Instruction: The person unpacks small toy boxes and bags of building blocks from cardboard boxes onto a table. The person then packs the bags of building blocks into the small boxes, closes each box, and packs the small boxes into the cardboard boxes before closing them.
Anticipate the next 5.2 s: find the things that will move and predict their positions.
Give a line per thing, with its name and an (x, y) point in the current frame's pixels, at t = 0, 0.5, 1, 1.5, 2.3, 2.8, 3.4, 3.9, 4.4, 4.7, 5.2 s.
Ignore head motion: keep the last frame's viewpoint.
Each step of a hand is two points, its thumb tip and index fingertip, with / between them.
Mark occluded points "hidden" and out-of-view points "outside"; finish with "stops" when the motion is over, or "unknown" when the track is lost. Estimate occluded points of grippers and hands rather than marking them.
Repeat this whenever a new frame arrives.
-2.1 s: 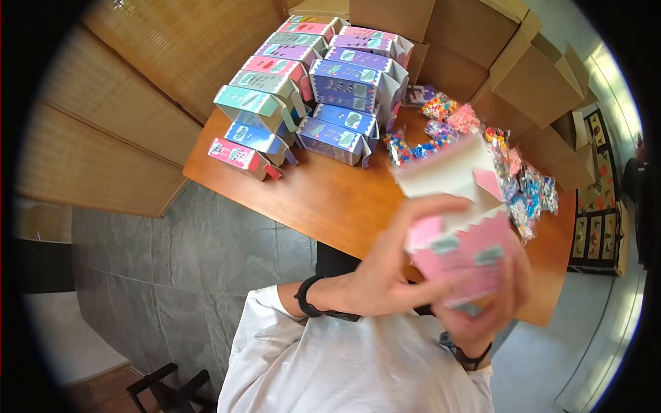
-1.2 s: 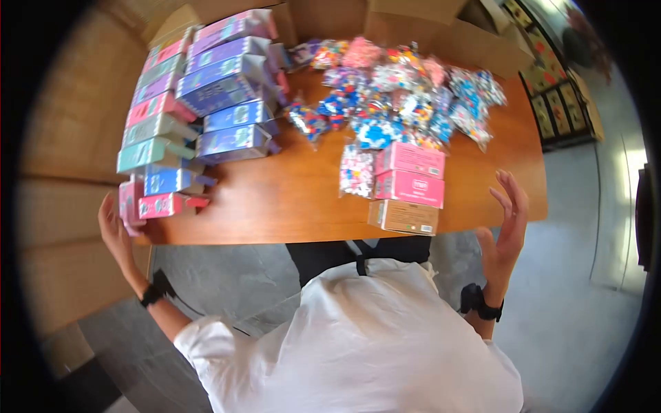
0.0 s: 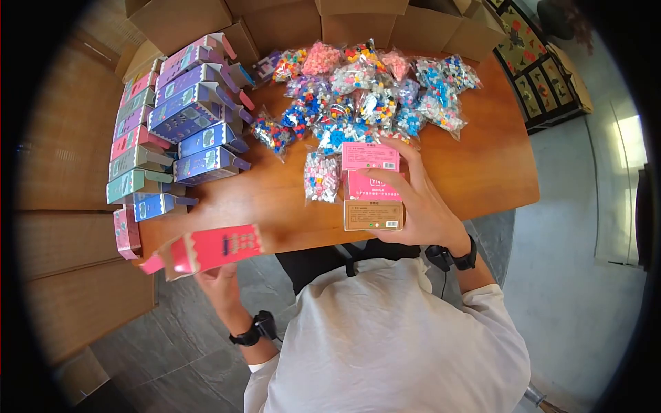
bright pink toy box: (212, 250) (305, 232) (353, 221) (348, 209) (358, 221) (352, 207) (356, 213) (366, 213) (363, 215) (363, 217) (436, 188)
light pink closed toy box: (370, 157) (472, 162) (495, 127) stops
bright pink closed toy box: (372, 185) (466, 185) (491, 146) stops
brown toy box: (373, 215) (456, 206) (481, 164) stops
bag of red, yellow and white blocks: (398, 147) (398, 147) (398, 147) (410, 166) (363, 311) (378, 255) (350, 222) (362, 219) hidden hidden hidden
left hand: (227, 265)/(200, 239) (320, 241)/(297, 215) (330, 233)/(302, 205) (332, 232)/(332, 215) (346, 237)/(343, 212) (338, 238)/(319, 211) (344, 236)/(315, 212) (347, 233)/(340, 215) (350, 239)/(332, 217) (350, 235)/(352, 218) (399, 221)/(396, 170)
right hand: (375, 226)/(366, 173) (457, 220)/(482, 170) (479, 174)/(514, 134) (428, 184)/(410, 157) (365, 315)/(351, 291) (365, 256)/(357, 235) (358, 235)/(357, 202) (378, 224)/(379, 182) (373, 233)/(365, 213) (370, 231)/(364, 216) (447, 205)/(463, 177)

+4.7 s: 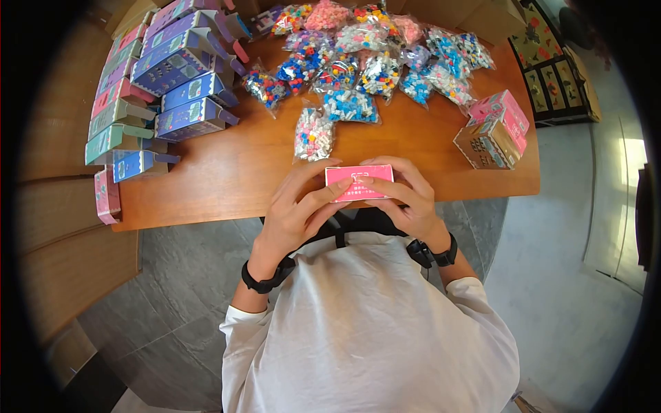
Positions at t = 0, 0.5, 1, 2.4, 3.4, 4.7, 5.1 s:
bright pink toy box: (359, 183) (444, 161) (464, 168) (496, 194) (604, 153) outside outside
bright pink closed toy box: (504, 125) (504, 125) (504, 125) (496, 147) (570, 98) outside outside
brown toy box: (486, 146) (486, 146) (486, 146) (491, 164) (583, 126) hidden hidden
small cardboard box: hidden hidden hidden (538, 25) (540, 20) (488, 0) (490, 3)
left hand: (344, 201)/(349, 182) (398, 191)/(402, 133) (448, 172)/(456, 142) (496, 208)/(499, 129) (560, 75)/(548, 37) (514, 34)/(521, 24) (510, 42)/(521, 36)
right hand: (367, 199)/(361, 181) (453, 180)/(473, 153) (469, 183)/(496, 169) (506, 202)/(511, 152) (616, 161)/(605, 130) outside outside

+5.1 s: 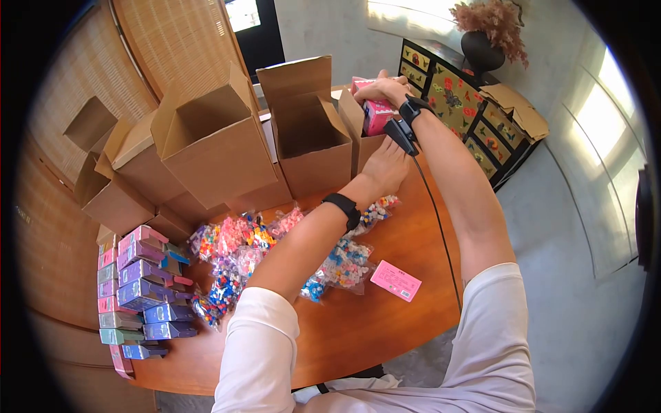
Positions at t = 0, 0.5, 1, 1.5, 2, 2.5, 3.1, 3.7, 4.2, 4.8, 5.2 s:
bright pink toy box: (378, 116) (377, 129) (382, 116) (382, 128) hidden hidden hidden hidden hidden hidden hidden
light pink closed toy box: (396, 280) (396, 280) (396, 280) (396, 280) (396, 280) (417, 104) (384, 123) (384, 123) (384, 123) hidden hidden
small cardboard box: (364, 136) (365, 129) (368, 131) (368, 129) (391, 151) (391, 151) (391, 151) (382, 132) (388, 131) (381, 132) (380, 135)
left hand: (400, 166)/(408, 148) (401, 178)/(412, 168) (401, 173)/(420, 153) (407, 171)/(416, 153) (363, 189)/(393, 159) (191, 347)/(191, 305) (316, 268)/(343, 213) (380, 158)/(390, 132) (382, 167)/(393, 130) (377, 162)/(378, 148) (371, 174)/(372, 142)
right hand: (363, 102)/(386, 75) (361, 124)/(380, 127) (384, 109)/(386, 94) (380, 107)/(380, 101) (398, 306)/(412, 254) (414, 89)/(430, 67) (415, 79)/(413, 69) (395, 103)/(393, 97) (409, 111)/(397, 85) (405, 128)/(399, 113) (400, 137)/(395, 119)

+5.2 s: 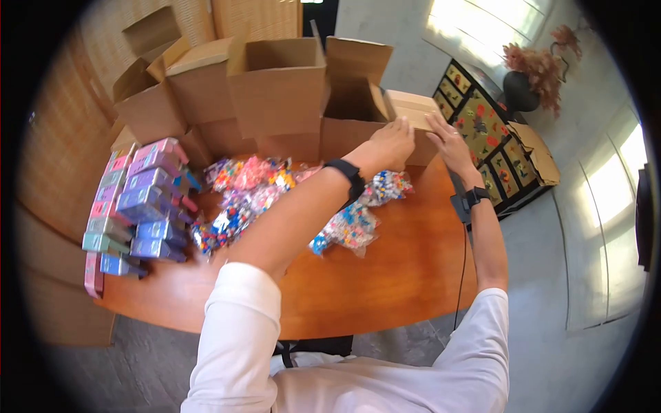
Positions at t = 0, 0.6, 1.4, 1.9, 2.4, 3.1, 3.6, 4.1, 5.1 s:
small cardboard box: (415, 126) (402, 138) stops
blue toy box: (120, 266) (120, 266) (123, 284) (223, 326) (261, 312) (258, 308) (257, 310) (257, 318) (309, 293)
bag of white, pink and blue blocks: (352, 235) (352, 235) (352, 235) (343, 227) (370, 263) (281, 324) (270, 315) hidden hidden
left hand: (399, 156)/(407, 130) (82, 273)/(82, 254) (115, 293)/(109, 274) (213, 343)/(200, 326) (249, 329)/(233, 305) (250, 329)/(234, 303) (248, 327)/(233, 298) (247, 327)/(242, 313) (154, 289)/(155, 276)
right hand: (431, 135)/(430, 119) (454, 237)/(462, 212) (352, 290)/(354, 268) (345, 253)/(341, 227) (343, 278)/(354, 252) (261, 332)/(255, 314) (276, 318)/(273, 297) (262, 331)/(255, 319) (326, 306)/(318, 289)

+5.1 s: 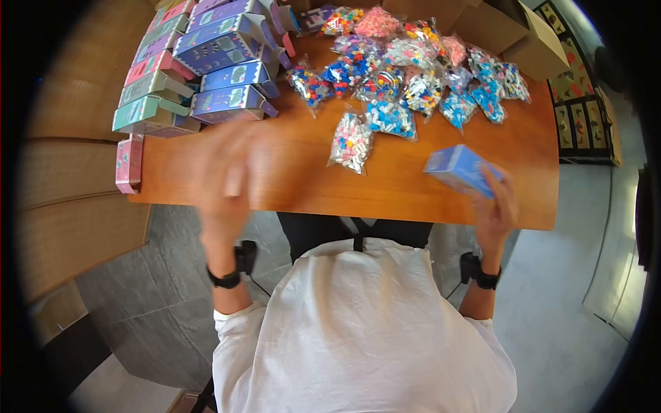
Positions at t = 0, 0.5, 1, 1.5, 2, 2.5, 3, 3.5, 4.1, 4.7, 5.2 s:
blue toy box: (463, 170) (514, 163) stops
periwinkle toy box: (230, 104) (243, 104) (273, 155) (369, 192) (407, 181) (403, 183) (407, 182) (408, 194) (406, 192) (479, 155) (480, 151)
blue toy box: (237, 78) (237, 78) (237, 78) (237, 78) (237, 78) (237, 78) (237, 78) (237, 78) (237, 78) (237, 78) (252, 80)
bag of blue and white blocks: (390, 119) (390, 119) (390, 119) (417, 129) (398, 239) (406, 191) (401, 190) hidden hidden hidden hidden
left hand: (249, 151)/(256, 129) (229, 127)/(242, 90) (273, 180)/(244, 129) (361, 221)/(362, 198) (386, 206)/(374, 175) (390, 209)/(367, 171) (383, 209)/(379, 179) (386, 213)/(377, 193) (388, 215)/(374, 174) (127, 140)/(128, 113) (233, 96)/(245, 65)
right hand: (473, 189)/(480, 167) (514, 179)/(544, 163) (440, 178)/(449, 150) (417, 146)/(421, 120) (393, 253)/(392, 231) (409, 217)/(417, 177) (434, 189)/(449, 166) (406, 219)/(409, 194) (412, 209)/(411, 188) (489, 169)/(501, 149) (483, 175)/(509, 155)

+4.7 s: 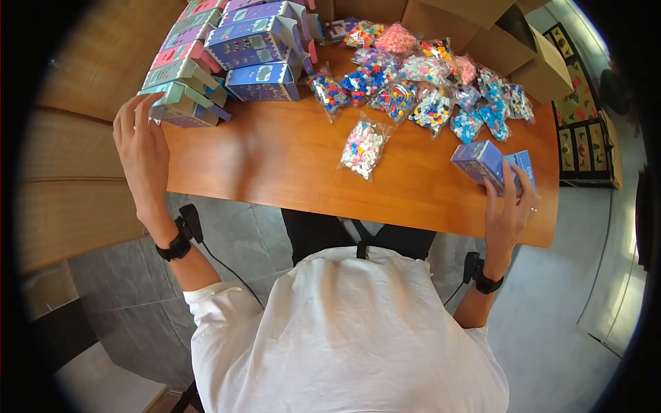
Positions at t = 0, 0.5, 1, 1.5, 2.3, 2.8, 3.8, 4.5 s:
blue toy box: (262, 82) (275, 81) (296, 107) (382, 186) (361, 184) (376, 188) (368, 187) (385, 190)
bag of mostly blue blocks: (467, 124) (467, 124) (467, 124) hidden hidden (438, 193) (384, 193) (379, 198)
left hand: (151, 119)/(156, 92) (259, 92)/(274, 65) (279, 122)/(277, 90) (360, 208)/(352, 194) (349, 210)/(341, 189) (358, 214)/(337, 185) (358, 213)/(334, 183) (355, 210)/(351, 177)
right hand: (492, 181)/(504, 162) (486, 187)/(511, 167) (500, 178)/(521, 160) (443, 128)/(448, 112) (462, 113)/(465, 108) (474, 176)/(440, 153) (398, 210)/(400, 190) (410, 192)/(412, 149)

